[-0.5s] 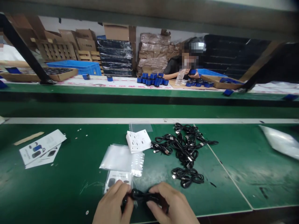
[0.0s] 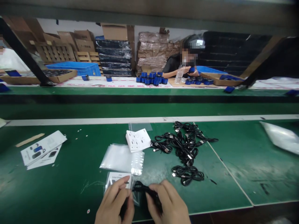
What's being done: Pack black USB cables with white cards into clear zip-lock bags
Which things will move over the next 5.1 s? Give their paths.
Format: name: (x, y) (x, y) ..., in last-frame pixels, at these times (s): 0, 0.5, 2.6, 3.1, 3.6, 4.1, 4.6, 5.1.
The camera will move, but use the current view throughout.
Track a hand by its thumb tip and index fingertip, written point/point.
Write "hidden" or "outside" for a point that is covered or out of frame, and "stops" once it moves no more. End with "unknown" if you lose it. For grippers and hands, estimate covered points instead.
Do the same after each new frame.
clear zip-lock bag with a card inside: (121, 187) (123, 185) (133, 214) hidden hidden hidden hidden hidden
stack of white printed cards: (138, 140) (138, 140) (138, 140) (135, 140) (135, 134) (133, 148) (123, 159) (123, 188)
right hand: (152, 192)/(148, 191) (146, 194)/(146, 192) (136, 207)/(134, 216) (140, 155)/(135, 138) (142, 141)/(135, 137) (140, 151)/(135, 147) (134, 166)/(128, 170) (128, 189)/(118, 184)

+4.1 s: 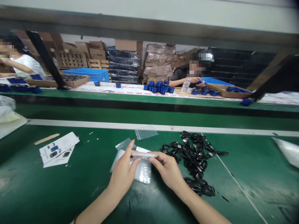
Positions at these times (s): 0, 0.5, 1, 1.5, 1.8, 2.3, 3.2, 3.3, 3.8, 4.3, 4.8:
stack of white printed cards: (143, 154) (135, 165) (136, 194) (137, 201) (140, 213) (144, 196) (165, 150) (165, 146) (159, 137) (155, 139) (153, 140)
empty clear zip-lock bag: (147, 134) (147, 134) (147, 134) (147, 134) (147, 134) (147, 134) (147, 134) (147, 134) (143, 133) (141, 128) (127, 183)
left hand: (139, 157)/(137, 143) (142, 165)/(118, 145) (131, 167)/(130, 166) (135, 200)/(150, 179) (147, 222)/(155, 192) (135, 192)/(142, 198) (146, 143)/(149, 134) (144, 134)/(145, 127) (139, 130)/(137, 126) (137, 132)/(135, 129) (129, 152)/(127, 155)
right hand: (151, 158)/(146, 153) (146, 173)/(139, 176) (142, 195)/(133, 189) (138, 214)/(138, 209) (139, 223)/(140, 208) (145, 200)/(140, 192) (164, 149)/(164, 137) (165, 145)/(165, 134) (157, 133)/(156, 128) (152, 134)/(152, 132) (149, 135)/(150, 133)

